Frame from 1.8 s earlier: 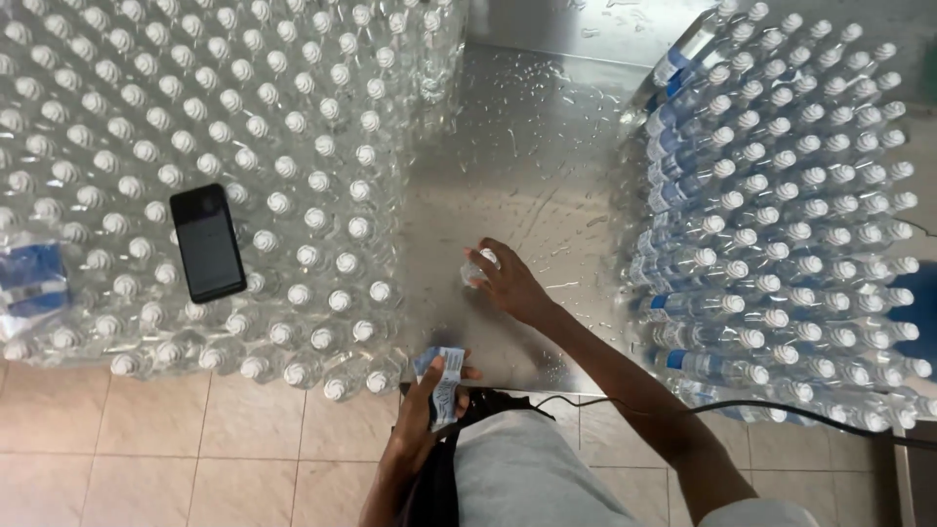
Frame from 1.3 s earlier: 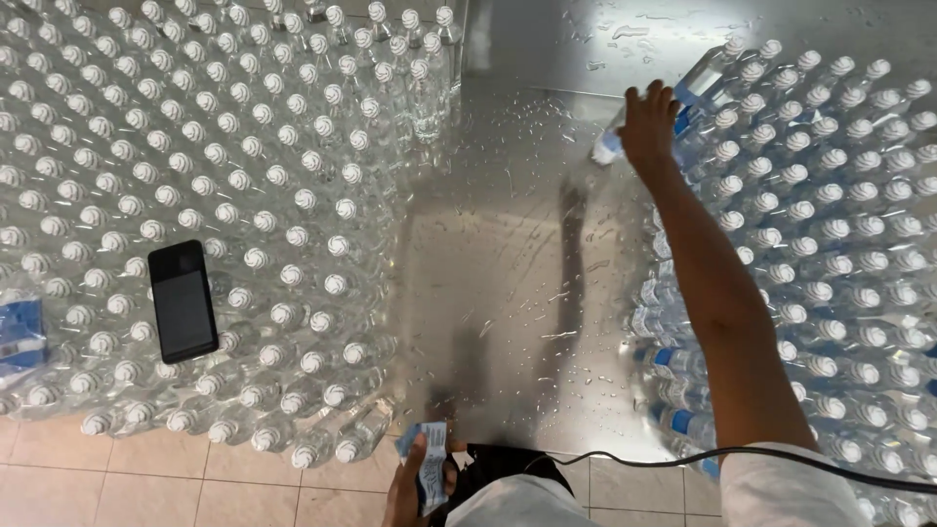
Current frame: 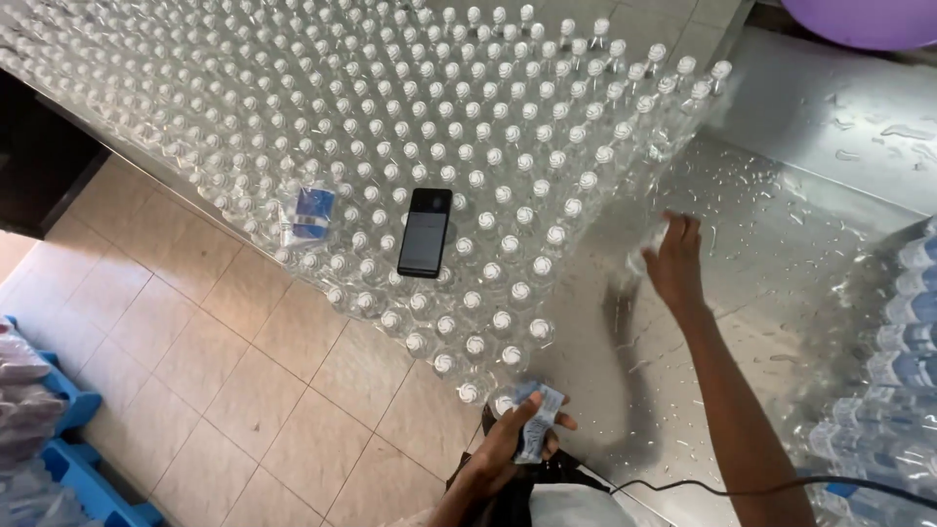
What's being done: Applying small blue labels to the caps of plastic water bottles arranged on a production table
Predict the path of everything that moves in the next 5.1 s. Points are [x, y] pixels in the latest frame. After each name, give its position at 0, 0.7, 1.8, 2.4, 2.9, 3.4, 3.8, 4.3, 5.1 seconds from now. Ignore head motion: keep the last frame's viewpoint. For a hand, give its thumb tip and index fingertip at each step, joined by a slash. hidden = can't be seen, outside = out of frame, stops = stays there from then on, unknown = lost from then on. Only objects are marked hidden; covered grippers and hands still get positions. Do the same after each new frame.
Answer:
stack of blue labels: [537, 420] [561, 429] [556, 436] [552, 439] [542, 442] [529, 445] [540, 454] [561, 454] [536, 456]
clear water bottle with white cap: [650, 252] [624, 372] [624, 372] [624, 372] [625, 371] [628, 373] [625, 371] [801, 469] hidden
blue sleeve label: hidden hidden [630, 371] [633, 370] [618, 371] [612, 373] [616, 372] [777, 459] hidden
left hand: [535, 393]/[567, 402] [568, 385]/[604, 429] [560, 404]/[594, 424] [563, 411]/[590, 430] [545, 416]/[578, 429] [532, 416]/[565, 430] [547, 426]/[578, 446] [573, 429]/[598, 449] [536, 431]/[570, 441]
right hand: [645, 252]/[663, 216] [584, 420]/[598, 381] [651, 380]/[651, 362] [614, 387]/[664, 361] [597, 380]/[644, 364] [593, 382]/[630, 371] [606, 377]/[659, 359] [768, 453]/[857, 481] [527, 353]/[538, 308]

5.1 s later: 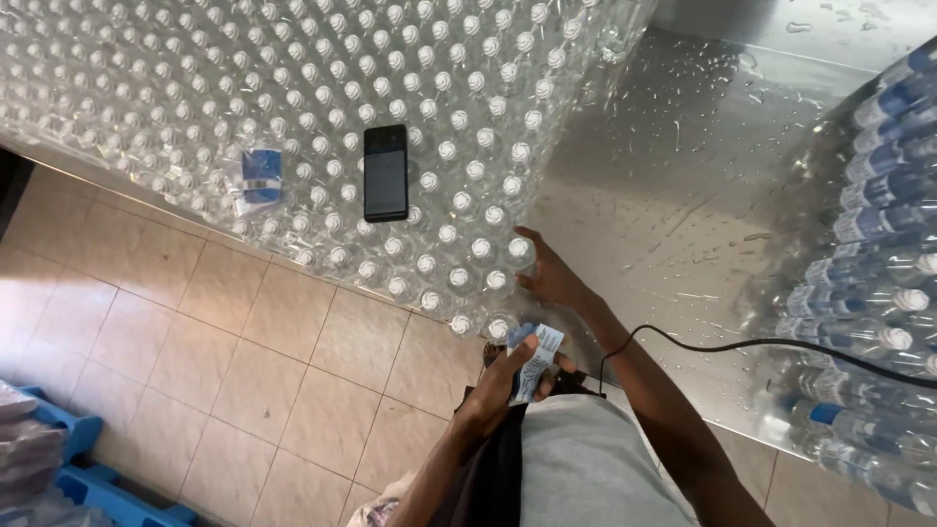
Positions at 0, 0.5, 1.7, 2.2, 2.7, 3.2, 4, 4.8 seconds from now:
stack of blue labels: [536, 360] [552, 346] [557, 349] [546, 351] [532, 355] [510, 363] [527, 372] [553, 377]
clear water bottle with white cap: [517, 258] [592, 283] [603, 287] [603, 287] [603, 287] [601, 287] [696, 332] hidden
blue sleeve label: hidden hidden [615, 280] [616, 287] [600, 287] [590, 291] [676, 329] hidden
left hand: [532, 336]/[567, 341] [548, 312]/[589, 343] [544, 315]/[598, 341] [545, 314]/[586, 345] [532, 319]/[569, 346] [514, 330]/[548, 358] [536, 349]/[567, 364] [567, 350]/[590, 386]
right hand: [512, 275]/[516, 229] [576, 316]/[622, 262] [631, 277]/[621, 259] [599, 302]/[633, 276] [587, 304]/[625, 256] [569, 299]/[595, 283] [667, 326]/[731, 327] [574, 336]/[601, 292]

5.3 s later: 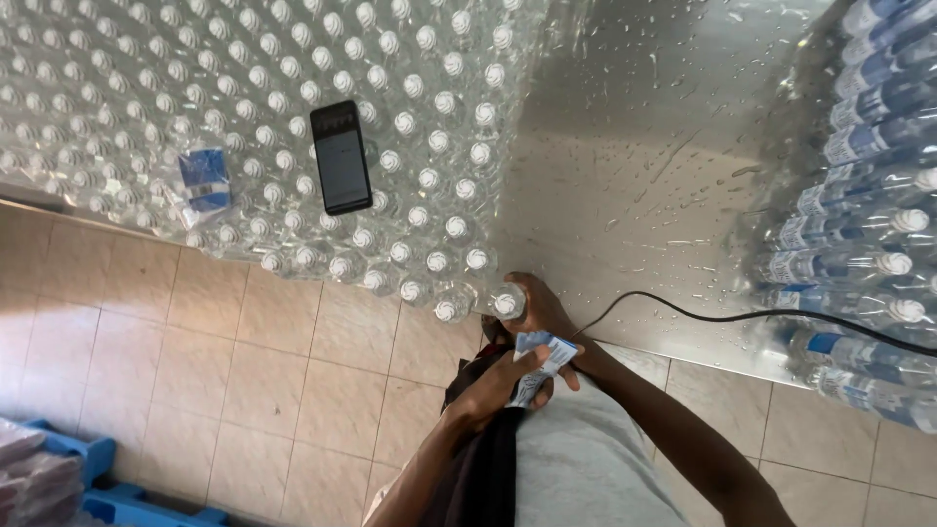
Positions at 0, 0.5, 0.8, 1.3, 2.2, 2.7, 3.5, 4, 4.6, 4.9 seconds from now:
stack of blue labels: [542, 365] [560, 314] [578, 320] [573, 329] [541, 321] [529, 324] [498, 335] [523, 341] [569, 350] [571, 363]
clear water bottle with white cap: [507, 303] [592, 250] [594, 250] [594, 250] [594, 250] [589, 247] [585, 248] [703, 296] hidden hidden
blue sleeve label: hidden hidden hidden [596, 309] [604, 241] [588, 247] [575, 250] [681, 291] hidden hidden
left hand: [554, 330]/[572, 373] [556, 285]/[598, 289] [590, 287]/[612, 316] [579, 294]/[609, 325] [537, 289]/[574, 301] [522, 300]/[556, 303] [499, 303]/[536, 322] [532, 319]/[560, 330] [581, 328]/[602, 338] [575, 334]/[606, 354]
right hand: [502, 327]/[509, 277] [592, 273]/[631, 216] [582, 309]/[590, 266] [617, 289]/[618, 256] [597, 260]/[620, 228] [576, 263]/[617, 207] [566, 275]/[629, 212] [676, 293]/[744, 289] [777, 339]/[846, 362] [561, 306]/[571, 260]

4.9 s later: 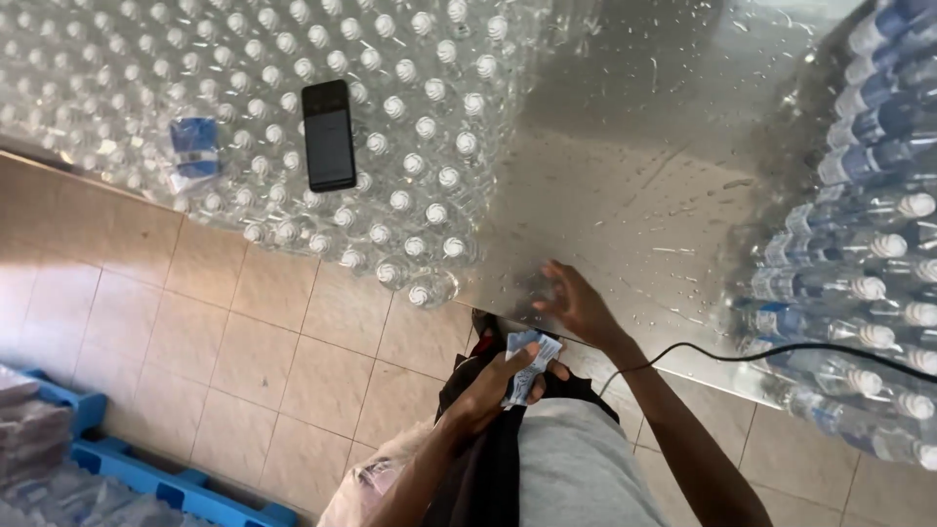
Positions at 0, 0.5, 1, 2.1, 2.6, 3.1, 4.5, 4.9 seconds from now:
stack of blue labels: [529, 365] [493, 361] [501, 335] [492, 326] [491, 325] [480, 330] [516, 332] [518, 329]
clear water bottle with white cap: [455, 255] [488, 258] [554, 270] [554, 270] [554, 270] [561, 266] [723, 370] [799, 392]
blue sleeve label: hidden hidden hidden [566, 269] [563, 264] [558, 267] [701, 358] hidden
left hand: [535, 336]/[564, 359] [487, 340]/[521, 336] [502, 301]/[540, 330] [491, 301]/[529, 314] [493, 300]/[529, 314] [483, 301]/[522, 325] [531, 312]/[556, 327] [529, 310]/[556, 322]
right hand: [533, 307]/[549, 263] [482, 274]/[498, 235] [556, 306]/[594, 262] [581, 259]/[579, 244] [564, 289]/[583, 250] [555, 284]/[580, 234] [694, 358]/[749, 382] [755, 387]/[840, 434]

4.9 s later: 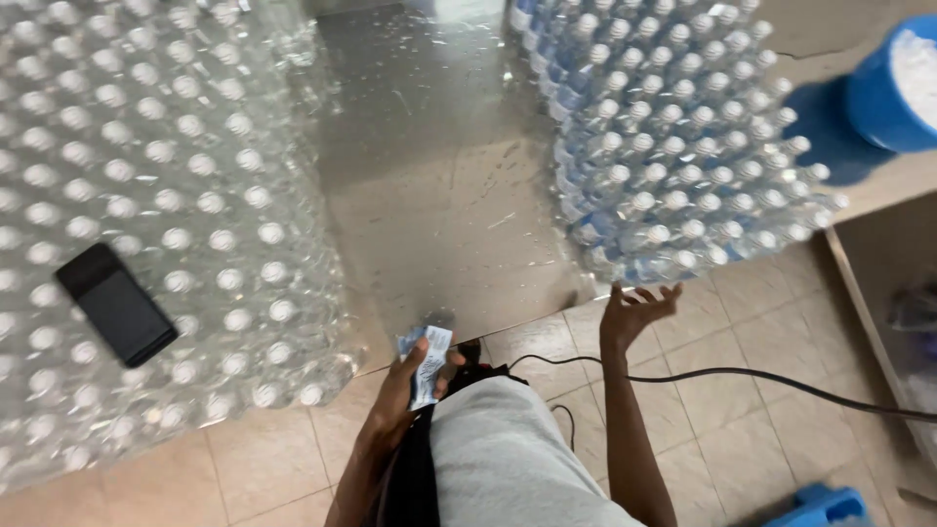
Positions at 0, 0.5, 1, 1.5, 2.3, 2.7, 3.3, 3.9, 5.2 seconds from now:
stack of blue labels: [426, 363] [379, 418] [336, 455] [371, 378] [427, 289] [400, 312] [365, 359] [364, 356] [373, 337]
clear water bottle with white cap: hidden [285, 254] [307, 241] [390, 227] [396, 216] stops
blue sleeve label: hidden hidden hidden hidden [430, 268] [389, 206] [392, 204] [402, 205] [387, 223]
left hand: [423, 342]/[454, 336] [369, 399]/[406, 385] [322, 441]/[364, 416] [351, 357]/[400, 341] [409, 264]/[449, 266] [379, 292]/[414, 279] [350, 337]/[394, 323] [344, 335]/[395, 319] [359, 315]/[397, 302]
right hand: [620, 286]/[682, 282] [361, 270]/[349, 244] [296, 240]/[297, 222] [389, 215]/[390, 196] [430, 263]/[411, 239] [401, 192]/[393, 182] [409, 196]/[396, 177] [396, 221]/[405, 174] [392, 236]/[408, 179]

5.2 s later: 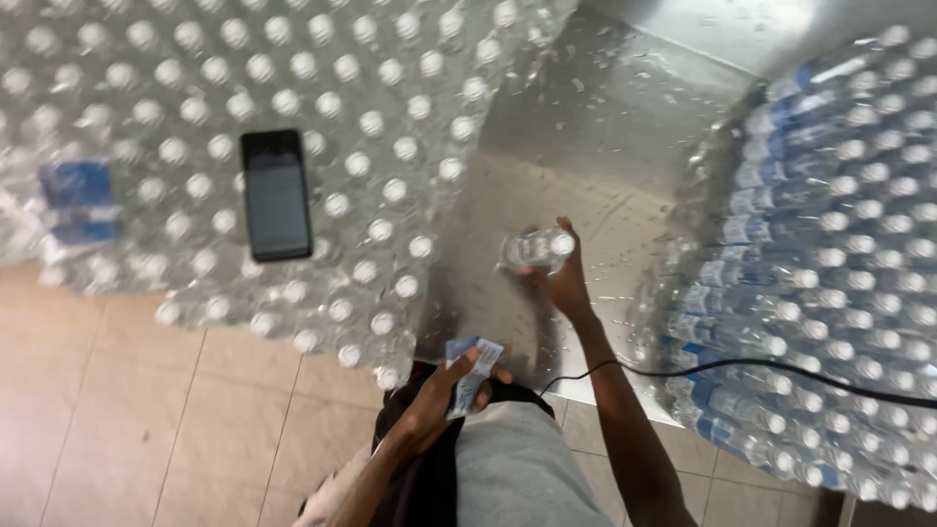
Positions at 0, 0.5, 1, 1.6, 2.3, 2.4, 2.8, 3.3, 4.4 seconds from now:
stack of blue labels: [471, 373] [475, 366] [479, 361] [465, 375] [508, 336] [515, 342] [518, 364] [500, 361] [490, 362]
clear water bottle with white cap: [536, 250] [623, 222] [736, 241] hidden hidden hidden hidden hidden hidden
clear water bottle with white cap: hidden hidden hidden outside [546, 254] [544, 274] [547, 286] stops
blue sleeve label: [521, 252] [609, 223] [714, 245] hidden hidden hidden hidden hidden hidden
left hand: [474, 350]/[506, 349] [479, 341]/[509, 342] [483, 338]/[510, 341] [458, 350]/[485, 346] [514, 309]/[544, 317] [519, 317]/[549, 324] [535, 347]/[555, 364] [508, 337]/[537, 343] [495, 340]/[524, 341]
right hand: [522, 270]/[564, 222] [623, 234]/[642, 195] [745, 235]/[756, 223] [543, 12]/outside [546, 276]/[551, 237] [544, 296]/[547, 254] [533, 353]/[531, 329] [584, 289]/[582, 276] [597, 281]/[589, 271]

